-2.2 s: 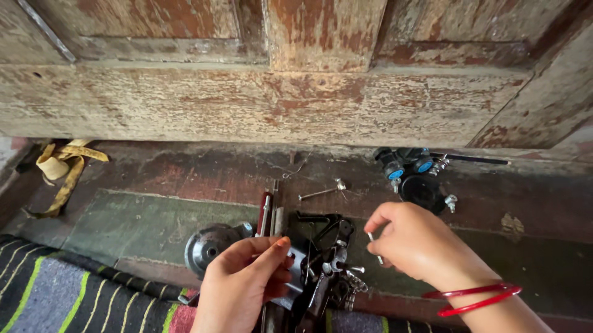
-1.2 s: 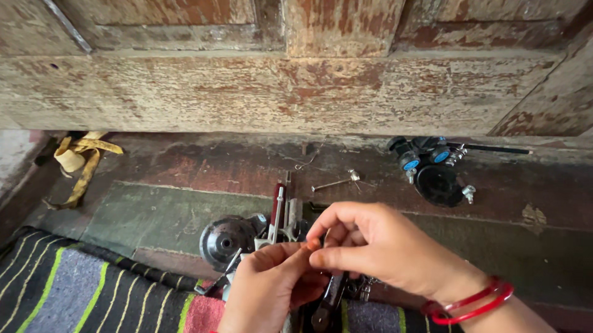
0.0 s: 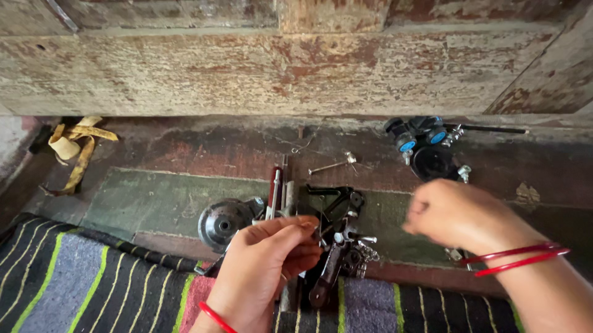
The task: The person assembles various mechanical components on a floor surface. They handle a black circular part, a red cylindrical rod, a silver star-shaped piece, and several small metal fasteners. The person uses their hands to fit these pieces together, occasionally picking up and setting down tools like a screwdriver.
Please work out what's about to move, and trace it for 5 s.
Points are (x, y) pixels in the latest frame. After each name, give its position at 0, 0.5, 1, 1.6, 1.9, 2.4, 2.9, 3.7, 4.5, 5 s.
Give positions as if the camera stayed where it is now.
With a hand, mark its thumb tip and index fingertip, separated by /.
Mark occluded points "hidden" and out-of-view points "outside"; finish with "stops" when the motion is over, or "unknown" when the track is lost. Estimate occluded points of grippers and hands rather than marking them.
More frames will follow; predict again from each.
black metal lever bar: (335, 254) (335, 254) (335, 254) (374, 238) (361, 242) (336, 211) (357, 209) (453, 214) (465, 278) (465, 278)
small metal chain: (365, 259) (365, 259) (365, 259) (365, 259) (365, 259) (365, 259) (365, 259) (365, 259) (371, 250) (379, 257)
left hand: (301, 223)/(312, 225) (301, 219)/(314, 214) (327, 252)/(303, 218) (334, 264)/(316, 248) (340, 263)/(323, 252) (308, 216)/(314, 215) (337, 225)/(338, 221) (327, 236)/(319, 223) (343, 239)/(330, 227) (342, 247)/(343, 239)
right hand: (406, 226)/(418, 226) (322, 216)/(315, 205) (355, 211)/(352, 211) (384, 229)/(383, 228) (427, 236)/(429, 242) (408, 222)/(410, 222) (350, 208)/(346, 200) (460, 231)/(464, 224) (376, 242)/(371, 238) (378, 237)/(376, 238)

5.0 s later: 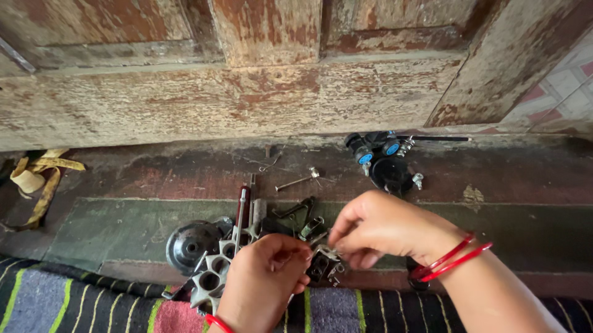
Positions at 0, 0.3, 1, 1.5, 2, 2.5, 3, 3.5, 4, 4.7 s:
bent silver rod: (320, 250) (320, 250) (320, 250) (320, 250) (297, 248) (287, 221) (278, 212) (271, 212) (261, 212) (265, 215)
small metal chain: (335, 264) (388, 244) (410, 240) stops
small black block with holes: (320, 266) (320, 266) (320, 266) (320, 266) (320, 266) (320, 266) (320, 266) (306, 247) (391, 254) (406, 241)
left hand: (304, 257)/(306, 250) (304, 279)/(296, 258) (297, 279)/(290, 274) (292, 280)/(284, 267) (294, 265)/(277, 266) (263, 230)/(274, 235) (269, 227)/(282, 235) (267, 226)/(276, 233) (263, 225)/(274, 237) (267, 230)/(275, 232)
right hand: (336, 245)/(335, 246) (388, 245)/(400, 250) (340, 260)/(342, 248) (354, 244)/(363, 251) (405, 241)/(407, 232) (343, 268)/(349, 256) (375, 241)/(385, 251) (299, 270)/(321, 255) (388, 246)/(395, 243) (308, 242)/(306, 242)

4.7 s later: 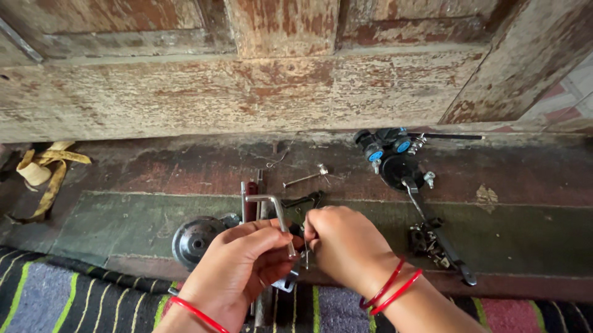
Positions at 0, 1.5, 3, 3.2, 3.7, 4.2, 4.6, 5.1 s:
bent silver rod: (280, 210) (398, 238) (420, 275) stops
black metal mounting plate: (285, 277) (286, 258) (286, 245) (288, 249) (290, 251) (284, 249) (285, 234) (305, 220)
black clamp with shiny band: (315, 219) (315, 219) (415, 174) hidden hidden hidden hidden hidden
short brownish metal rod: (323, 229) (323, 229) (323, 229) (323, 229) (363, 213) (400, 197) hidden hidden
left hand: (278, 226)/(285, 228) (280, 234)/(277, 214) (269, 234)/(260, 203) (265, 240)/(258, 204) (269, 245)/(259, 206) (266, 244)/(259, 199) (271, 236)/(261, 201) (263, 221)/(261, 198)
right hand: (318, 240)/(316, 240) (399, 228)/(407, 235) (415, 216)/(404, 198) (417, 221)/(412, 217) (343, 234)/(332, 226) (425, 215)/(429, 218) (375, 215)/(395, 220) (324, 211)/(324, 202)

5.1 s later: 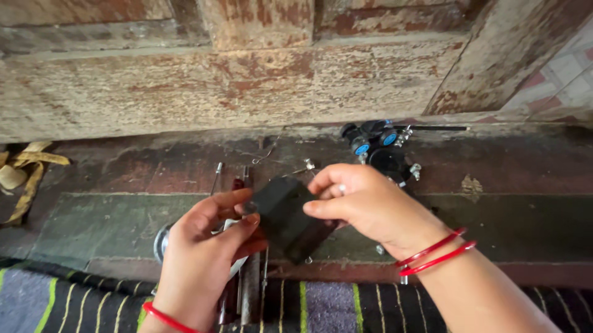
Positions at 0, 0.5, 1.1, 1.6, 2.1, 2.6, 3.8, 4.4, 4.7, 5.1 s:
black metal mounting plate: (290, 217) (410, 222) (383, 218) stops
silver spiked knuckle piece: (239, 252) (254, 239) (249, 207) (265, 235) (257, 235) (248, 236) (250, 224) (254, 233) stops
thin wire with looped end: (294, 239) (294, 239) (294, 239) (294, 239) (294, 239) (294, 239) (305, 219) (339, 192) (383, 210) hidden
black V-shaped bracket: (291, 195) (291, 195) (291, 195) (291, 195) (302, 192) (308, 192) hidden hidden hidden hidden
left hand: (251, 220)/(248, 196) (245, 220)/(240, 201) (268, 246)/(269, 211) (262, 249)/(261, 214) (249, 251)/(255, 215) (263, 228)/(254, 199) (242, 225)/(238, 202) (242, 234)/(238, 206) (247, 238)/(235, 207) (244, 238)/(231, 207)
right hand: (312, 207)/(311, 199) (426, 219)/(434, 217) (331, 228)/(327, 224) (411, 208)/(413, 208) (309, 226)/(298, 213) (315, 211)/(317, 202) (325, 243)/(340, 239) (354, 218)/(376, 229) (391, 229)/(406, 238) (322, 203)/(318, 200)

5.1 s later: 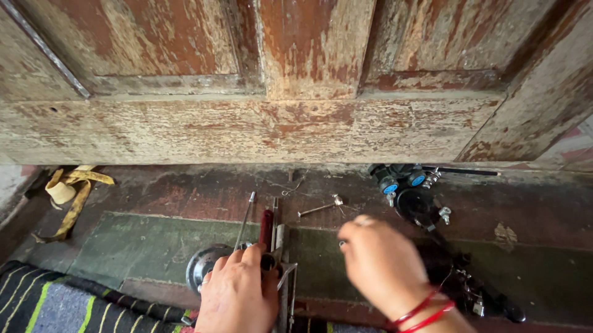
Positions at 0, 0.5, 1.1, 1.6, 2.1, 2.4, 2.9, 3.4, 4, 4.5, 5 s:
silver spiked knuckle piece: (283, 268) (277, 263) (296, 285) (288, 268) (283, 252) (302, 285) (315, 303) outside (350, 299) (405, 284) (408, 287)
silver spiked knuckle piece: hidden hidden hidden hidden (270, 225) (281, 227) (285, 276) (273, 305) hidden hidden hidden
left hand: (270, 275)/(260, 242) (272, 270)/(261, 239) (287, 259)/(284, 258) (258, 242)/(266, 234) (254, 226)/(254, 214) (279, 187)/(276, 194) (279, 251)/(280, 245) (240, 276)/(244, 269) (262, 292)/(242, 270) (297, 313)/(252, 286) (299, 311)/(262, 310)
right hand: (349, 246)/(345, 242) (352, 257)/(350, 250) (363, 254)/(368, 252) (296, 263)/(291, 251) (295, 251)/(290, 235) (307, 249)/(300, 235) (318, 294)/(310, 271) (307, 329)/(297, 302) (358, 291)/(353, 272) (426, 272)/(433, 252) (336, 273)/(344, 261)

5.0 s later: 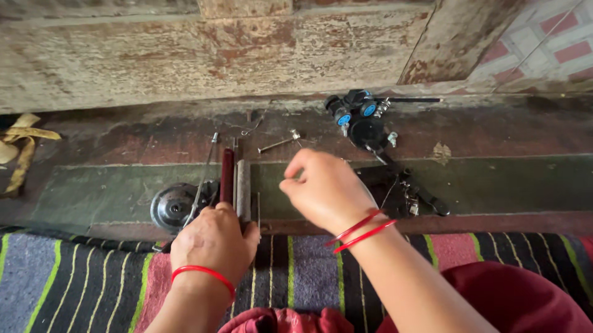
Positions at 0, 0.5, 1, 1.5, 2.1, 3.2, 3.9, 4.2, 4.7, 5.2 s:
thick grey metal rod: (244, 199) (249, 207) (290, 201) (334, 199) (319, 203) stops
dark red rod: (227, 180) (227, 180) (227, 180) (227, 180) (227, 180) (227, 180) (227, 180) (227, 180) (224, 170) (233, 166)
left hand: (257, 224)/(225, 227) (251, 208)/(232, 223) (244, 196)/(235, 197) (234, 218)/(218, 186) (231, 218)/(215, 204) (242, 199)/(243, 190) (231, 215)/(206, 199) (227, 217)/(209, 206) (241, 229)/(214, 208) (242, 214)/(227, 207)
right hand: (283, 186)/(292, 178) (254, 188)/(258, 196) (286, 188)/(288, 188) (337, 185)/(343, 168) (253, 220)/(268, 216) (260, 195)/(244, 180) (351, 170)/(354, 172) (317, 182)/(339, 184) (249, 197)/(263, 196) (244, 191)/(253, 191)

